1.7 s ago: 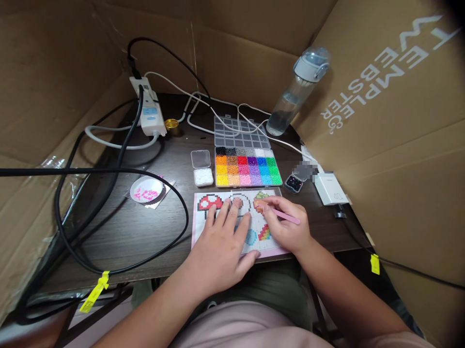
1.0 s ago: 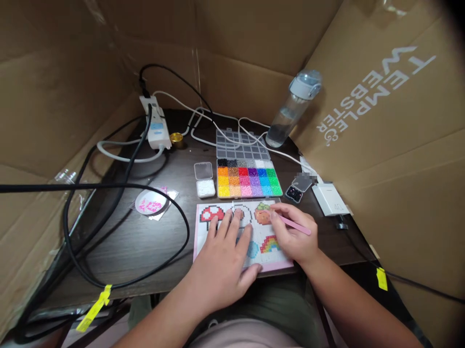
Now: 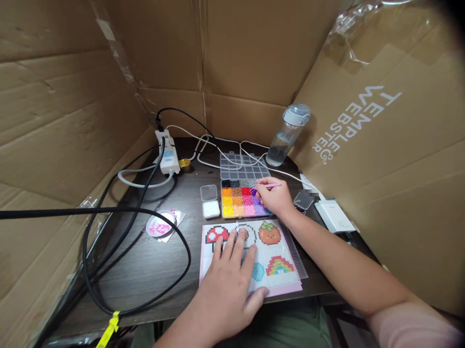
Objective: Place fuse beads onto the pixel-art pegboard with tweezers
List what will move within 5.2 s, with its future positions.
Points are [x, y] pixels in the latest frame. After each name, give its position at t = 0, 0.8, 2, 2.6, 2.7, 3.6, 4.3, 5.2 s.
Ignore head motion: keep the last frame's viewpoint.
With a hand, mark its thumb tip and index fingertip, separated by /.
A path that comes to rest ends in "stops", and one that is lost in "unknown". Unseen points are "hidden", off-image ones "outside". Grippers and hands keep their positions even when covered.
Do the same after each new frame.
pink tweezers: [267, 186] [290, 209] [264, 227] [279, 259] [270, 255] [266, 278] [288, 270] [321, 248]
clear square pegboard: [272, 251] [272, 251] [274, 254] [267, 257] [267, 257] [263, 256] [264, 249] [267, 249]
left hand: [262, 289]/[257, 248] [256, 283]/[254, 251] [250, 255]/[242, 233] [236, 307]/[227, 253] [234, 309]/[223, 255] [257, 304]/[226, 241] [255, 278]/[226, 240] [255, 249]/[232, 210]
right hand: [256, 185]/[255, 186] [278, 201]/[267, 200] [267, 249]/[263, 253] [266, 280]/[257, 256] [269, 295]/[255, 263] [266, 311]/[248, 279] [275, 299]/[272, 247] [300, 254]/[302, 228]

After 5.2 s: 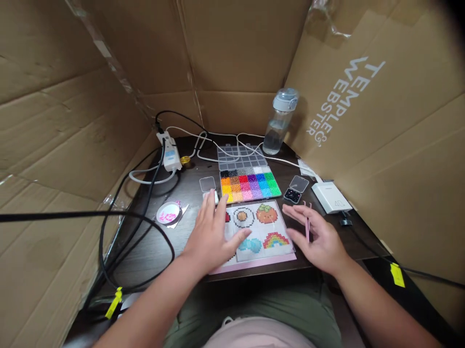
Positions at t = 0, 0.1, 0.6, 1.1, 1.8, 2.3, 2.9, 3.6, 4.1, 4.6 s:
pink tweezers: [307, 225] [304, 210] [284, 178] [282, 180] [278, 183] [278, 182] [276, 185] stops
small box of white beads: [212, 195] [212, 195] [209, 196] [209, 194] [207, 184] [204, 178] stops
left hand: [247, 230]/[226, 198] [251, 217]/[232, 184] [228, 204]/[208, 160] [213, 201]/[202, 163] [213, 190]/[202, 161] [217, 185]/[214, 161] [240, 208]/[235, 178] [240, 207]/[235, 180] [240, 210]/[223, 170] [241, 211]/[227, 174]
right hand: [288, 231]/[291, 209] [293, 207]/[285, 198] [291, 165]/[267, 170] [286, 169]/[267, 175] [280, 171]/[264, 177] [279, 172]/[263, 177] [277, 174]/[262, 181] stops

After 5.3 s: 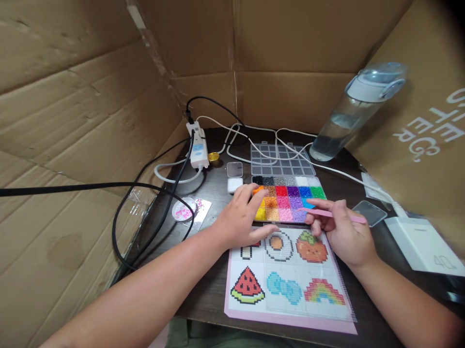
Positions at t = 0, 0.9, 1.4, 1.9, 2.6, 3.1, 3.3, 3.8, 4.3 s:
pink tweezers: [334, 215] [334, 214] [335, 212] [336, 210] [335, 209] [335, 207] [333, 205] [327, 210] [331, 211]
left hand: [277, 230]/[269, 192] [273, 223]/[266, 188] [269, 222]/[264, 188] [266, 217]/[261, 184] [267, 219]/[263, 186] [267, 219]/[262, 186] [266, 218]/[261, 185] [264, 216]/[258, 180] [268, 223]/[261, 181]
right hand: [337, 198]/[307, 202] [335, 198]/[307, 202] [334, 198]/[306, 201] [326, 199]/[307, 201] [319, 199]/[307, 201] [320, 198]/[307, 202] [320, 196]/[307, 196] [317, 201]/[302, 203] [316, 202]/[303, 203]

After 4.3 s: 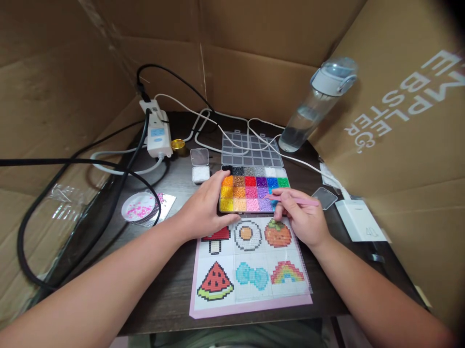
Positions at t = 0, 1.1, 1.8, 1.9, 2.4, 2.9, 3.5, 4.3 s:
pink tweezers: [294, 200] [297, 202] [297, 203] [296, 203] [295, 198] [300, 190] [359, 230] [331, 226]
small box of black beads: [321, 202] [321, 202] [321, 202] [321, 202] [321, 202] [321, 202] [321, 202] [313, 212]
right hand: [282, 192]/[271, 194] [284, 194]/[273, 194] [283, 193]/[273, 195] [283, 193]/[273, 195] [280, 190]/[272, 191] [285, 186]/[281, 182] [333, 211]/[344, 206] [305, 218]/[327, 215]

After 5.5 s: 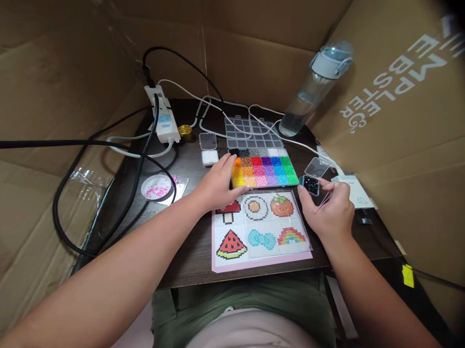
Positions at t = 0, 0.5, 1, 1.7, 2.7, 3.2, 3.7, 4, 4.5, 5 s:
pink tweezers: [323, 199] [248, 220] [243, 222] [319, 218] [300, 244] [320, 245] [301, 182] [283, 177] [282, 180] [288, 183]
small box of black beads: [311, 185] [234, 204] [232, 207] [234, 199] stops
left hand: [247, 188]/[238, 155] [223, 170]/[231, 152] [213, 143]/[222, 158] [238, 178]/[234, 181] [240, 177]/[237, 180] [239, 174]/[236, 178] [241, 175]/[244, 178] [228, 164]/[221, 157] [236, 175]/[232, 170] [235, 174]/[232, 170]
right hand: [301, 189]/[322, 190] [228, 212]/[242, 209] [225, 215]/[238, 210] [293, 215]/[302, 208] [283, 253]/[283, 240] [310, 250]/[288, 225] [290, 167]/[274, 181] [264, 180]/[255, 182] [263, 181]/[260, 184] [271, 185]/[271, 190]

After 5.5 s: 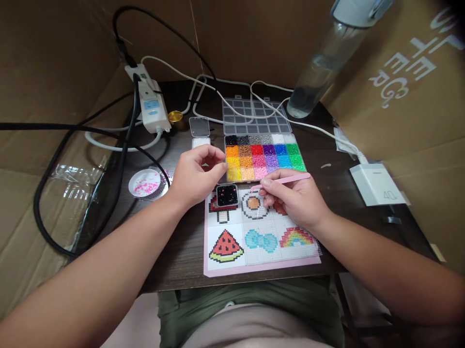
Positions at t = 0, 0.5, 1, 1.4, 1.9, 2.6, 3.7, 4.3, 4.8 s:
pink tweezers: [282, 181] [280, 184] [280, 184] [281, 183] [285, 180] [264, 190] stops
right hand: [259, 180]/[263, 189] [254, 181]/[259, 190] [255, 182]/[260, 190] [255, 182]/[259, 189] [259, 182]/[267, 181] [241, 193]/[242, 193] [239, 197]/[240, 196] stops

